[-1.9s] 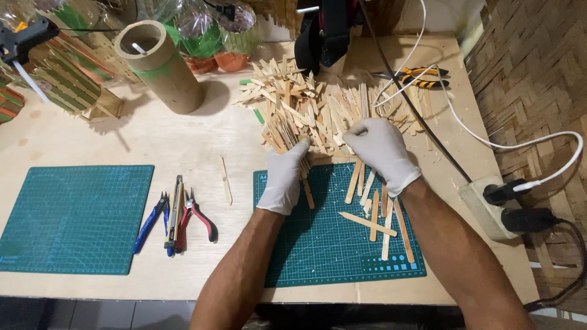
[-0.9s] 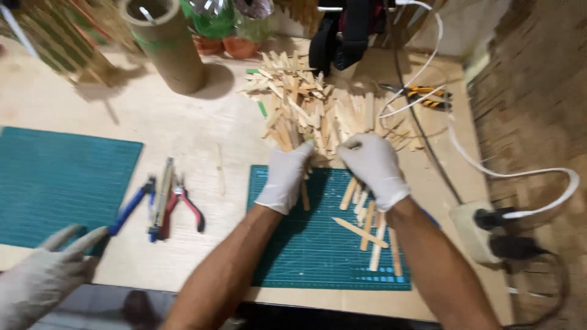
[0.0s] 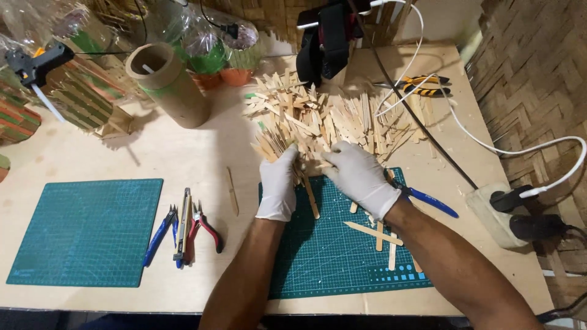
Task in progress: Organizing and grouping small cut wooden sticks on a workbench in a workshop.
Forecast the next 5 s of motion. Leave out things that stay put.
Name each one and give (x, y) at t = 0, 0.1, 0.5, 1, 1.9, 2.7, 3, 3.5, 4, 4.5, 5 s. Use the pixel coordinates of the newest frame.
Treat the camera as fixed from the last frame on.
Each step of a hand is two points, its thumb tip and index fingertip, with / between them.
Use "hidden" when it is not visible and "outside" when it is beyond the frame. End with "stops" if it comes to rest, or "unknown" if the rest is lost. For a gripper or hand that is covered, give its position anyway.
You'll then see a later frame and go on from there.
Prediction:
bundle of wooden sticks: (275, 147) (275, 147) (277, 149) (277, 148) (313, 184) (281, 149) (278, 147) (273, 146) (280, 148) (282, 147) (276, 150)
left hand: (299, 146)/(290, 144) (300, 144)/(288, 139) (321, 149)/(302, 141) (315, 149)/(299, 138) (315, 150)/(333, 164) (297, 140)/(297, 135) (287, 133)/(297, 135) (298, 136)/(303, 154) (303, 138)/(310, 167) (308, 140)/(310, 148) (306, 135)/(298, 141)
right hand: (324, 169)/(323, 157) (329, 164)/(327, 155) (344, 150)/(341, 136) (339, 154)/(337, 148) (336, 132)/(333, 136) (317, 151)/(321, 150) (309, 161)/(310, 161) (365, 133)/(361, 126) (360, 143)/(361, 143) (369, 134)/(367, 130) (315, 164)/(317, 161)

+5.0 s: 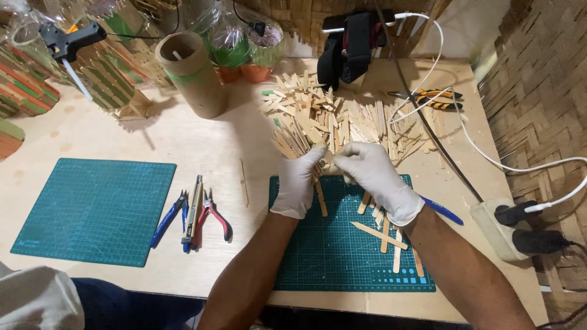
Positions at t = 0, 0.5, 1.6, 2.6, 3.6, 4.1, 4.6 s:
bundle of wooden sticks: (294, 145) (305, 145) (295, 142) (289, 140) (295, 141) (309, 144) (284, 137)
pale pointed wooden stick: hidden hidden hidden hidden (332, 132) (336, 155) (339, 213)
left hand: (326, 132)/(317, 138) (337, 153)/(307, 127) (323, 139)/(307, 137) (316, 137)/(305, 141) (331, 138)/(314, 140) (341, 153)/(328, 149) (309, 133)/(298, 135)
right hand: (331, 162)/(332, 160) (335, 165)/(336, 159) (362, 155)/(357, 148) (338, 156)/(333, 147) (339, 158)/(342, 136) (334, 151)/(337, 136) (336, 172)/(332, 164)

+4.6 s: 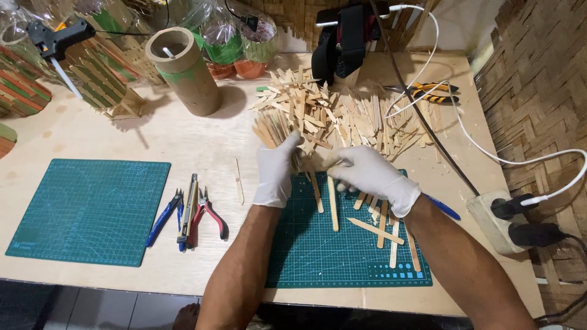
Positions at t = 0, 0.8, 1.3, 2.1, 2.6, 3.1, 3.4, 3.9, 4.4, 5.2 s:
bundle of wooden sticks: (277, 134) (291, 138) (308, 146) (298, 144) (296, 146) (285, 144) (302, 144) (342, 150) (343, 158) (346, 162)
left hand: (302, 129)/(292, 131) (321, 134)/(310, 138) (329, 134)/(311, 133) (327, 137)/(316, 140) (309, 130)/(303, 139) (313, 132)/(295, 128) (333, 147)/(317, 134) (346, 163)/(335, 158) (357, 186)/(355, 152) (364, 169)/(350, 154)
right hand: (331, 168)/(327, 159) (355, 144)/(355, 142) (327, 152)/(329, 148) (359, 142)/(359, 142) (329, 154)/(330, 154) (338, 127)/(319, 141) (349, 129)/(308, 138) (305, 158)/(324, 147) (318, 166)/(321, 160) (326, 174)/(321, 153)

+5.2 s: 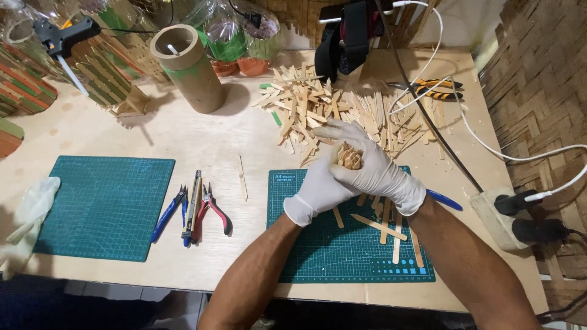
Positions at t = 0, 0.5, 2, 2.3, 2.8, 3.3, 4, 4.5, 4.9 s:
bundle of wooden sticks: (349, 158) (300, 143) (298, 140) (294, 137) (305, 138) (304, 138) (313, 142) (295, 139) (267, 137)
left hand: (367, 164)/(352, 149) (338, 142)/(319, 128) (328, 133)/(322, 129) (324, 135)/(316, 132) (338, 144)/(326, 137) (334, 142)/(321, 136) (332, 141)/(328, 131) (310, 127)/(311, 139) (267, 114)/(282, 126)
right hand: (329, 170)/(324, 149) (362, 116)/(331, 131) (343, 144)/(339, 142) (338, 149)/(333, 143) (338, 148)/(337, 133) (333, 151)/(334, 138) (327, 156)/(327, 141) (342, 146)/(333, 136) (370, 159)/(364, 149)

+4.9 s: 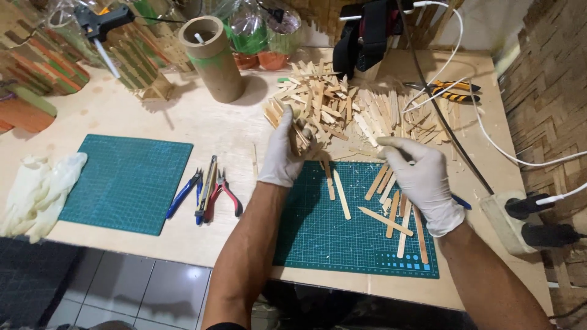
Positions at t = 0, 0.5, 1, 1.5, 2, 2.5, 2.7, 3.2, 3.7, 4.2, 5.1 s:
bundle of wooden sticks: (284, 122) (215, 103) (219, 113) (217, 114) (217, 113) (208, 126) stops
thin pointed wooden stick: (255, 160) (255, 160) (255, 160) (255, 160) (255, 160) (255, 160) (255, 160) (255, 160) (255, 160) (257, 163) (265, 187)
blue-handled cutters: (187, 192) (187, 192) (187, 192) (187, 192) (187, 192) (187, 192) (187, 192) (167, 213) (170, 230) (189, 224) (189, 224)
left hand: (285, 103)/(298, 116) (227, 118)/(209, 114) (235, 119)/(207, 118) (238, 126)/(202, 116) (222, 115)/(204, 115) (232, 124)/(189, 112) (241, 167)/(186, 152) (232, 193)/(207, 189) (240, 205)/(202, 188) (261, 182)/(252, 190) (254, 217)/(246, 218)
right hand: (382, 151)/(377, 141) (399, 147)/(395, 139) (399, 148)/(397, 140) (396, 148)/(396, 141) (407, 142)/(406, 140) (420, 139)/(417, 134) (418, 139)/(416, 136) (419, 143)/(417, 137) (425, 143)/(423, 135) stops

